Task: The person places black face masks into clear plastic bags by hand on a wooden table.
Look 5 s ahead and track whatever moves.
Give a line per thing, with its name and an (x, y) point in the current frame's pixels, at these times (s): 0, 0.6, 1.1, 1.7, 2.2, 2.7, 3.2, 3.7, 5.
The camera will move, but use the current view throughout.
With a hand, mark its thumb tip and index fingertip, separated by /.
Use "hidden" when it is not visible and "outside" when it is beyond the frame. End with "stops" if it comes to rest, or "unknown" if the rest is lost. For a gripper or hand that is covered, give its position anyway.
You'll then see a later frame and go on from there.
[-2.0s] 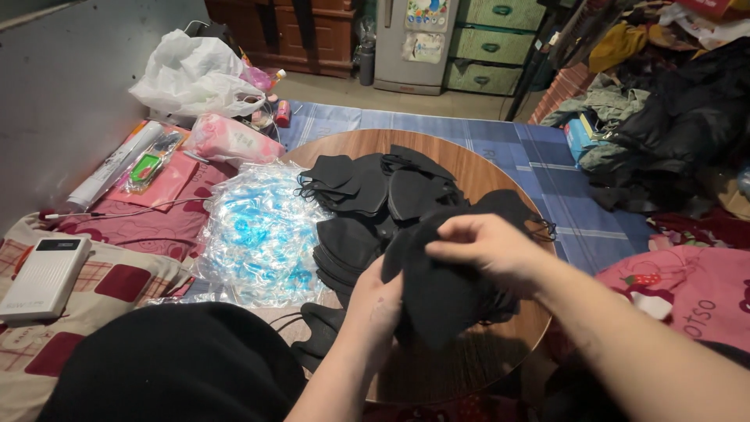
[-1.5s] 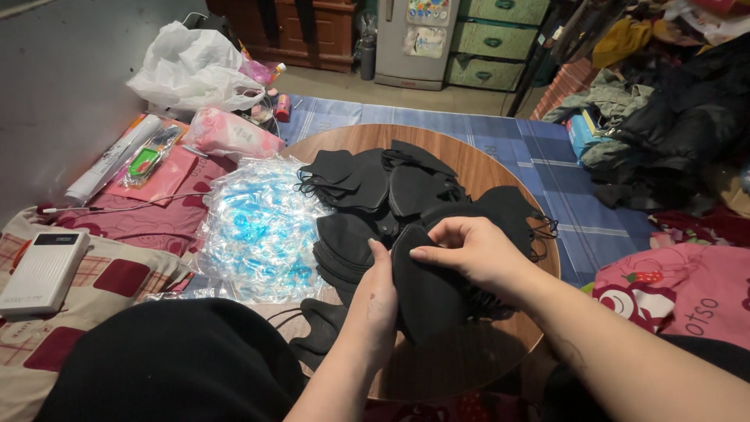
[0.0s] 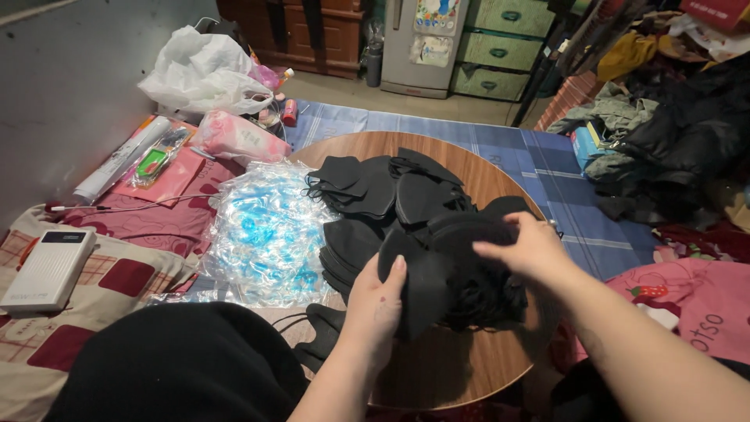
stack of black face masks: (418, 285) (422, 288) (421, 290) (423, 290) (416, 289) (433, 302) (430, 299) stops
black face mask: (469, 238) (469, 238) (461, 231) (461, 226) (464, 227) (442, 298) (434, 298) hidden hidden
left hand: (401, 257)/(412, 252) (408, 262)/(416, 255) (409, 262)/(417, 256) (410, 263)/(420, 259) (398, 263)/(411, 263) (406, 249)/(431, 259) (381, 249)/(433, 269) (418, 264)/(426, 257) (409, 272)/(419, 265)
right hand: (472, 247)/(503, 222) (475, 263)/(513, 248) (485, 236)/(499, 215) (497, 218)/(499, 212) (484, 198)/(481, 188) (419, 256)/(430, 262) (414, 257)/(430, 265) (416, 257)/(424, 247) (508, 256)/(532, 247)

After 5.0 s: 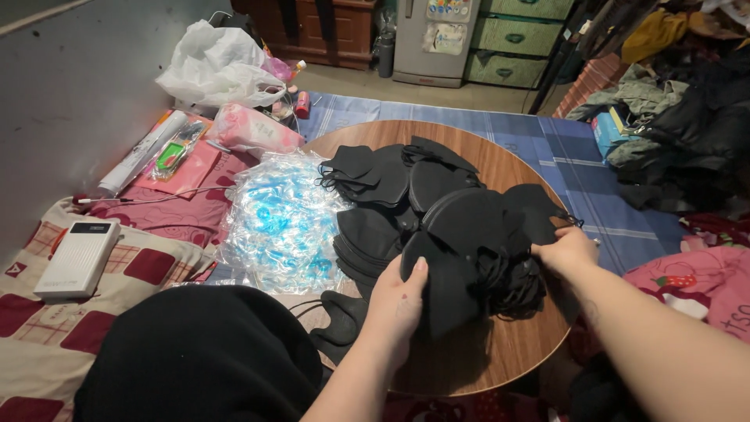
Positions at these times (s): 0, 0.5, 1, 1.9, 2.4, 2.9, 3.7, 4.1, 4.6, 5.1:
stack of black face masks: (443, 282) (443, 283) (439, 281) (443, 289) (443, 290) (442, 290) (437, 273) (444, 284) (458, 301) (460, 309)
black face mask: (533, 213) (529, 213) (532, 162) (454, 286) (452, 289) hidden hidden hidden hidden hidden
left hand: (423, 259)/(433, 253) (423, 261)/(434, 254) (417, 257)/(429, 257) (393, 240)/(435, 253) (395, 243)/(437, 257) (431, 260)/(437, 262) (408, 246)/(417, 245) (423, 260)/(428, 256) (440, 274)/(448, 273) (447, 280)/(453, 283)
right hand: (525, 246)/(550, 237) (521, 240)/(534, 231) (554, 146)/(567, 149) (431, 264)/(447, 264) (427, 267)/(444, 266) (427, 263)/(445, 267) (448, 240)/(456, 250) (525, 199)/(532, 201) (535, 214)/(564, 206) (524, 223)/(529, 212)

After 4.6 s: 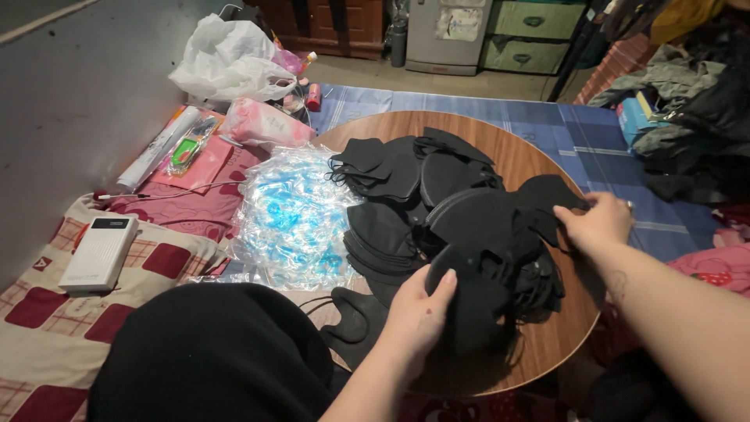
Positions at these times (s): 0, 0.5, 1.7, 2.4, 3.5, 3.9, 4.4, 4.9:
stack of black face masks: (471, 299) (473, 307) (460, 291) (451, 284) (460, 280) (439, 264) (442, 271) (447, 277)
black face mask: (546, 202) (540, 200) (533, 195) (465, 289) hidden hidden hidden hidden
left hand: (452, 272)/(460, 269) (459, 278)/(466, 280) (438, 261)/(449, 261) (396, 236)/(439, 245) (438, 248)/(448, 243) (403, 226)/(408, 233) (404, 245)/(418, 244) (412, 248)/(427, 249)
right hand: (554, 207)/(585, 199) (541, 216)/(548, 205) (543, 165)/(525, 163) (441, 262)/(447, 254) (448, 245)/(453, 219) (474, 247)/(483, 260) (540, 224)/(543, 203) (551, 238)/(542, 231)

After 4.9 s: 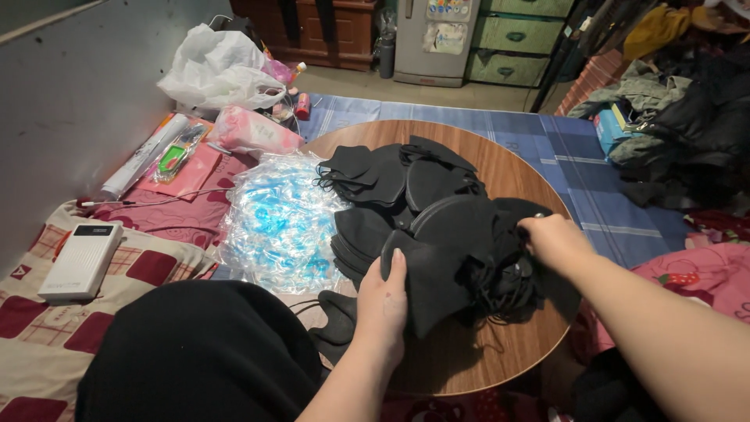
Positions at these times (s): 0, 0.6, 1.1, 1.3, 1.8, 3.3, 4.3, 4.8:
black face mask: (519, 220) (512, 164) (450, 273) (457, 269) (445, 288) hidden hidden hidden
black face mask: hidden hidden hidden hidden (453, 220) (453, 220) (459, 203) (431, 277)
left hand: (396, 251)/(411, 253) (397, 248)/(413, 252) (400, 248)/(413, 248) (405, 247)/(417, 247) (372, 237)/(418, 244) (400, 251)/(399, 254) (416, 264)/(422, 260) (415, 265)/(422, 256)
right hand: (531, 242)/(524, 235) (534, 170)/(540, 165) (455, 216)/(440, 223) (446, 222)/(448, 223) (423, 255)/(431, 258) (447, 228)/(461, 235) (470, 186)/(478, 184) (425, 247)/(425, 227)

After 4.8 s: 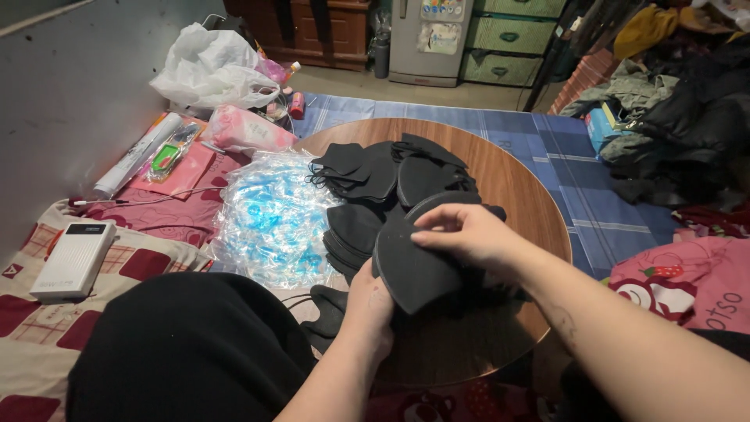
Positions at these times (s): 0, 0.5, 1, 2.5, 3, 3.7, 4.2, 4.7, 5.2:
black face mask: hidden (439, 210) (439, 210) (439, 210) (439, 210) (441, 216) (442, 206) (441, 208) (459, 190)
left hand: (404, 257)/(411, 249) (366, 237)/(411, 242) (370, 235)/(413, 240) (389, 249)/(398, 246) (395, 252)/(403, 247) (395, 253)/(405, 248) (397, 254)/(406, 250) stops
right hand: (415, 240)/(414, 221) (413, 252)/(418, 247) (411, 253)/(423, 249) (453, 232)/(478, 200) (450, 233)/(475, 202) (458, 229)/(480, 213) (460, 215)/(474, 182) (464, 209)/(467, 190) (483, 172)/(486, 172)

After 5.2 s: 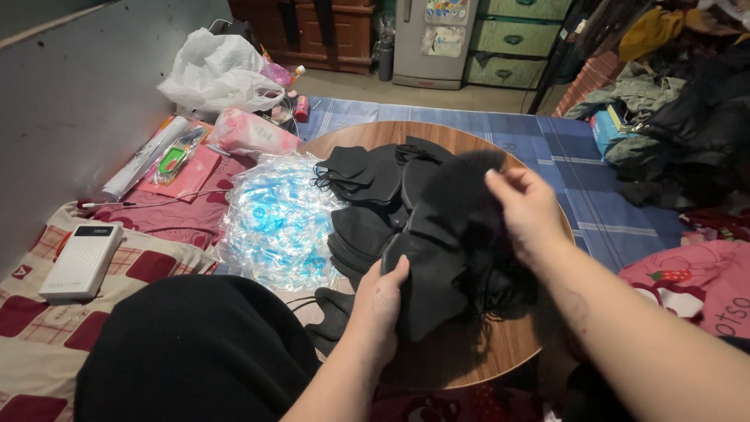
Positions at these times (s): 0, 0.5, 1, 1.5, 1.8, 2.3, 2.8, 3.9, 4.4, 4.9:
stack of black face masks: (428, 285) (422, 280) (420, 280) (424, 280) (431, 279) (416, 261) (428, 261) (432, 252) (421, 271) (412, 273)
black face mask: (464, 195) (424, 265) (422, 278) hidden hidden hidden hidden hidden hidden hidden
clear plastic bag: hidden hidden hidden hidden hidden hidden (276, 217) (282, 196) (412, 247) (405, 247)
left hand: (406, 257)/(415, 254) (411, 263)/(416, 255) (370, 239)/(418, 248) (415, 249)/(416, 248) (422, 240)/(422, 247) (412, 231)/(409, 235) (352, 244)/(339, 238) (284, 222)/(289, 208) (395, 228)/(409, 231) (384, 229)/(396, 215)
right hand: (488, 176)/(491, 176) (425, 229)/(425, 230) (416, 246)/(420, 247) (415, 247)/(424, 248) (407, 251)/(417, 235) (437, 239)/(439, 237) (429, 254)/(437, 252) (443, 248)/(448, 244) (428, 280)/(424, 271) (414, 271)/(409, 269)

